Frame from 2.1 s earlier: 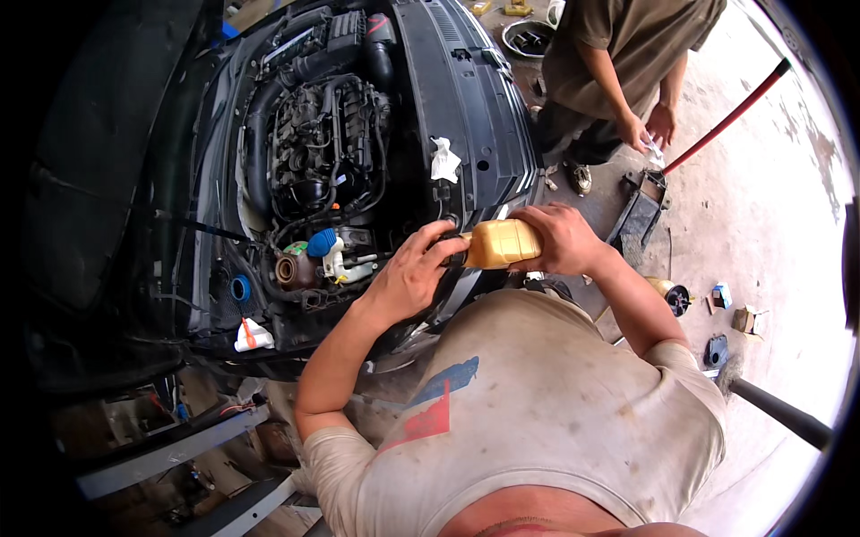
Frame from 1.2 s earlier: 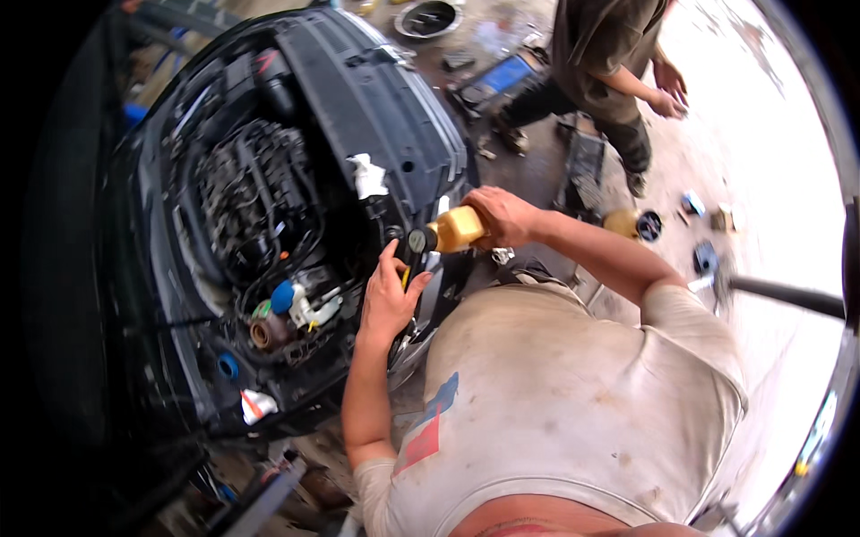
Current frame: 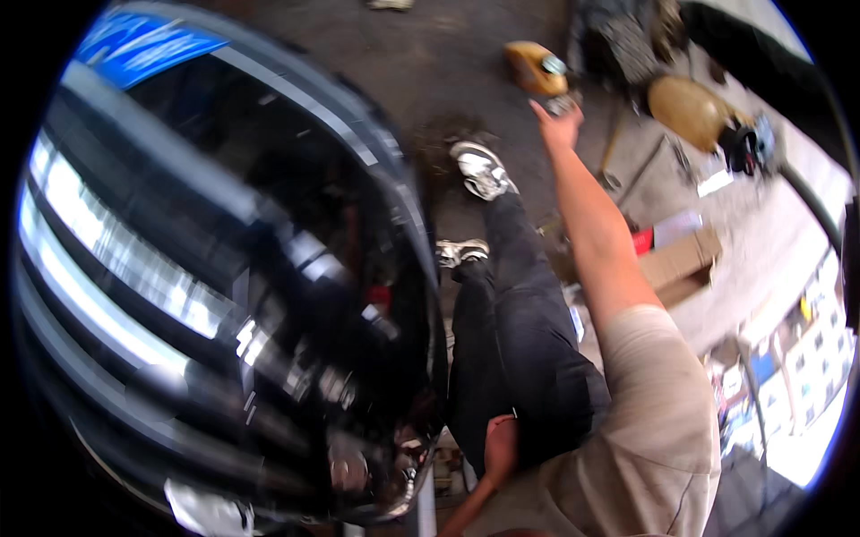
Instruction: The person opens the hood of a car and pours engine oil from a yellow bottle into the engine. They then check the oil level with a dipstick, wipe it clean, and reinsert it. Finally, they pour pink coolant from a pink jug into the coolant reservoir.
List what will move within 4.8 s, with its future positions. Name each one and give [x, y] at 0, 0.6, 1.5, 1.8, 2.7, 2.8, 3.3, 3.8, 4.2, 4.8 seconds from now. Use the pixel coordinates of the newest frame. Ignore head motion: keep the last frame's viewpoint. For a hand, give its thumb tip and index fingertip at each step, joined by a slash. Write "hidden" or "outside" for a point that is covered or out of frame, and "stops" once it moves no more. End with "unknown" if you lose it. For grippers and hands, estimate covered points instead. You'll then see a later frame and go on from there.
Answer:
dipstick with orange handle: [316, 527] [316, 527] [299, 502] [315, 523] outside outside outside outside outside [390, 532]
crumpled white paper towel: [208, 510] [208, 510] [208, 510] [208, 510] [208, 510] [208, 510] [208, 510] [208, 510] [208, 510] [196, 445]
left hand: [509, 428]/[512, 418] [471, 504]/[452, 472] [299, 487]/[300, 486] [316, 508]/[318, 506] [457, 479]/[456, 476] [452, 484]/[452, 482] [426, 486]/[424, 482] [415, 505]/[415, 504] [409, 519]/[410, 517] [388, 517]/[388, 516]
right hand: [535, 105]/[578, 103] [629, 107]/[628, 92] [483, 291]/[487, 235] [380, 353]/[353, 320] outside outside outside outside outside [213, 459]/[219, 409]

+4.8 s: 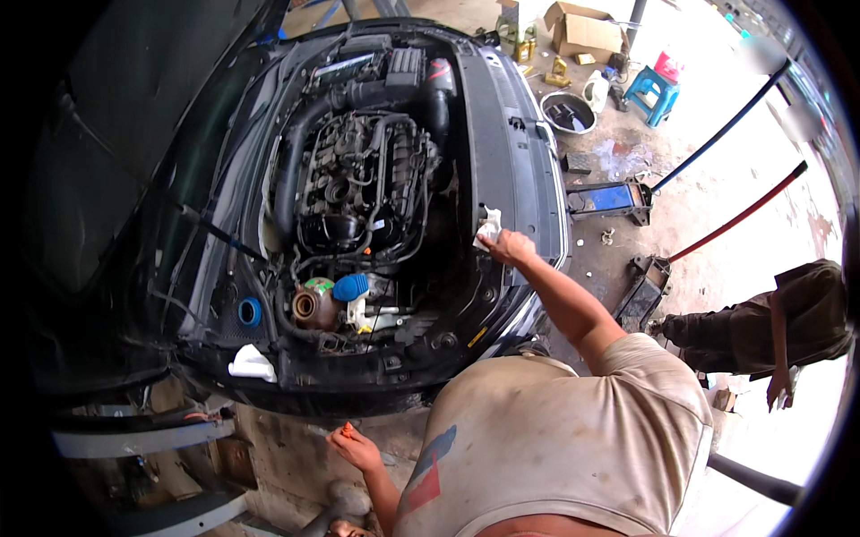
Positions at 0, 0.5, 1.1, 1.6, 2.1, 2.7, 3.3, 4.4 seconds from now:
dipstick with orange handle: [348, 431] [363, 402] [398, 381] [405, 376] [397, 387] [370, 433] [356, 446] [333, 416]
crumpled white paper towel: [488, 228] [495, 231] [419, 269] [397, 331] [414, 272] [497, 174] [562, 101] [512, 239]
left hand: [347, 427]/[343, 429] [366, 402]/[361, 405] [406, 382]/[402, 385] [415, 377]/[416, 373] [408, 387]/[403, 392] [376, 428]/[373, 431] [362, 446]/[357, 444] [335, 418]/[332, 414]
right hand: [482, 236]/[506, 242] [483, 242]/[488, 253] [432, 286]/[418, 294] [423, 357]/[420, 362] [416, 291]/[427, 311] [499, 191]/[492, 207] [558, 110]/[552, 128] [404, 266]/[409, 257]

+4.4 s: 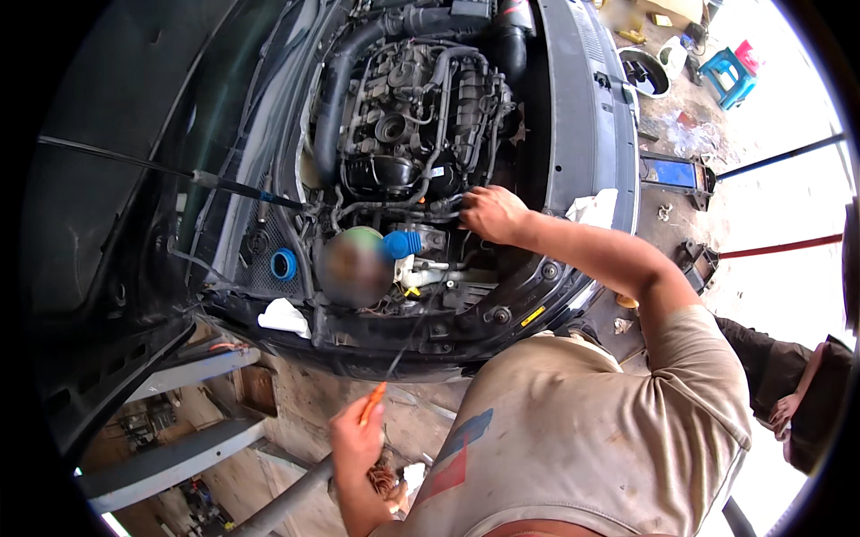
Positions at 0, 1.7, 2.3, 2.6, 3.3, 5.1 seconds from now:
dipstick with orange handle: [374, 400] [178, 198] [281, 127] [307, 116] [409, 190] hidden
left hand: [377, 405]/[372, 398] [182, 152]/[184, 154] [268, 102]/[270, 127] [319, 113]/[317, 129] [418, 183]/[408, 175] [424, 198]/[461, 173]
right hand: [465, 230]/[471, 219] [388, 188]/[389, 186] [412, 170]/[406, 165] [397, 151]/[387, 143] [392, 183]/[397, 177] unknown

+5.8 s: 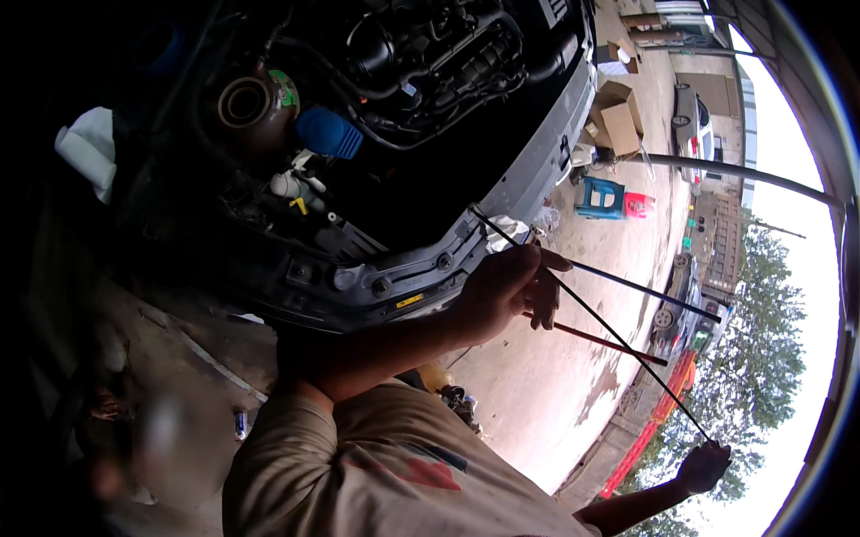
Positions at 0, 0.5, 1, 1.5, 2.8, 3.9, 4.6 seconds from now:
dipstick with orange handle: [711, 446] [681, 430] [675, 418] [681, 416] [679, 414] [522, 412] [493, 350]
crumpled white paper towel: [505, 234] [505, 234] [505, 234] [505, 234] [505, 234] [505, 234] [501, 252]
left hand: [529, 249]/[565, 270] [511, 245]/[534, 274] [509, 248]/[528, 273] [509, 249]/[529, 275] [500, 242]/[530, 266] [489, 177]/[504, 195] [498, 249]/[492, 239]
right hand: [721, 461]/[723, 445] [685, 478]/[699, 458] [691, 473]/[704, 450] [703, 467]/[707, 454] [696, 463]/[702, 454] [524, 416]/[512, 420] [497, 351]/[480, 353]

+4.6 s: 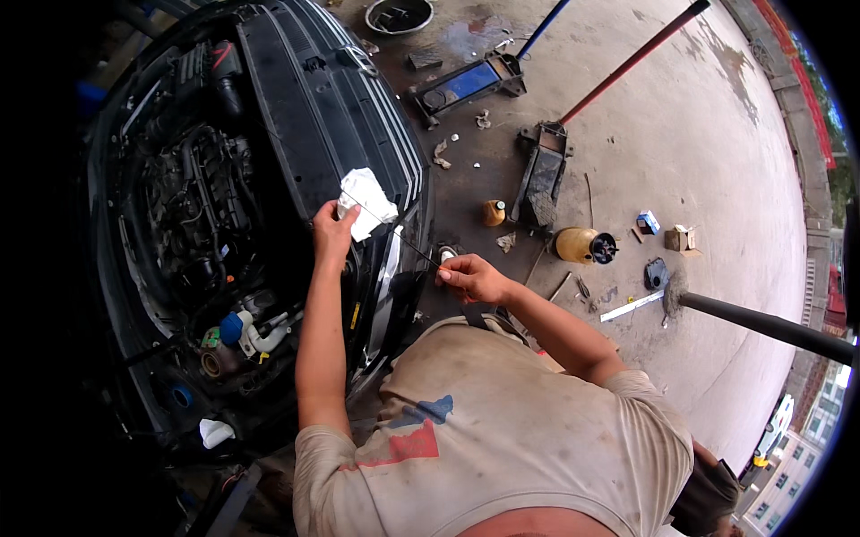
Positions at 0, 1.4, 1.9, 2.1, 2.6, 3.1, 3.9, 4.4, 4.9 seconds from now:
dipstick with orange handle: [445, 273] [477, 295] [485, 286] [501, 288] [376, 305] [368, 321] [471, 273] [409, 336] [340, 334]
crumpled white paper towel: [364, 203] [203, 306] [147, 328] [131, 358] [221, 259] [252, 298] [191, 413] [208, 427] [256, 444]
left hand: [357, 207]/[353, 204] [197, 322]/[214, 320] [146, 342]/[156, 345] [134, 367]/[138, 367] [230, 271]/[223, 267] [264, 317]/[249, 301] [202, 411]/[196, 402] [202, 425]/[201, 422] [262, 448]/[263, 442]
right hand: [442, 273]/[440, 286] [481, 280]/[477, 298] [487, 287]/[483, 278] [500, 287]/[497, 282] [380, 303]/[379, 307] [371, 321]/[369, 308] [474, 264]/[470, 256] [428, 310]/[404, 327] [356, 326]/[342, 315]

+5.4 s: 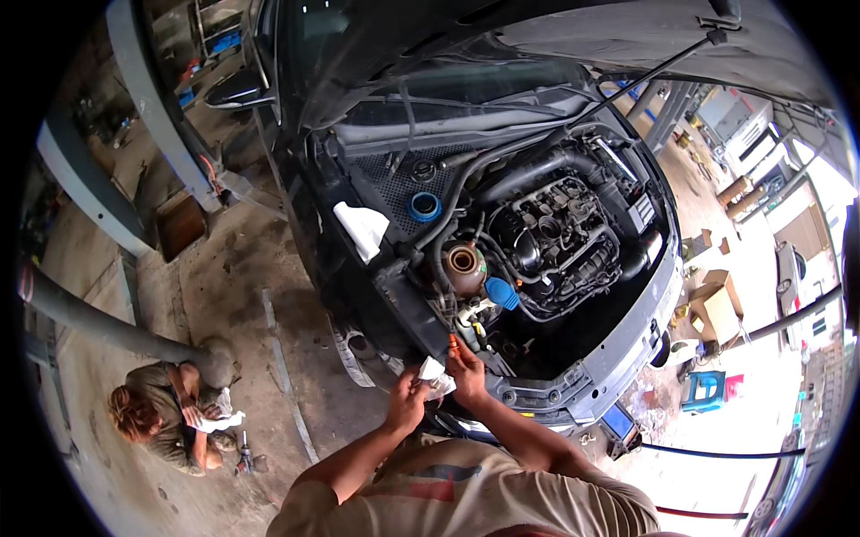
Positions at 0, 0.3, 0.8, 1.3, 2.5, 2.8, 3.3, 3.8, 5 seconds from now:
yellow oil bottle: [517, 468] [517, 468] [517, 468] [517, 468] [528, 469] [558, 478] [565, 453] [517, 377] [544, 349]
black oil bottle cap: [558, 478] [558, 478] [558, 478] [558, 478] [539, 481] [577, 481] [577, 446] [519, 360] [552, 331]
dipstick with orange handle: [454, 346] [441, 330] [436, 335] [444, 357] [444, 357] [444, 357] [444, 357] hidden hidden
crumpled white paper towel: [435, 379] [425, 384] [439, 389] [467, 417] [504, 497] [569, 492] [581, 434] [518, 359] [536, 328]
left hand: [427, 382]/[429, 370] [417, 388]/[417, 375] [429, 392]/[433, 378] [464, 417]/[475, 409] [505, 495]/[503, 497] [576, 487]/[581, 478] [566, 473]/[584, 445] [539, 360]/[523, 335] [546, 348]/[552, 320]
right hand: [449, 352]/[450, 336] [440, 343]/[442, 326] [433, 354]/[435, 337] [518, 437]/[520, 430] [527, 478]/[534, 481] [562, 491]/[583, 482] [571, 474]/[579, 427] [518, 395]/[543, 350] [545, 368]/[568, 333]

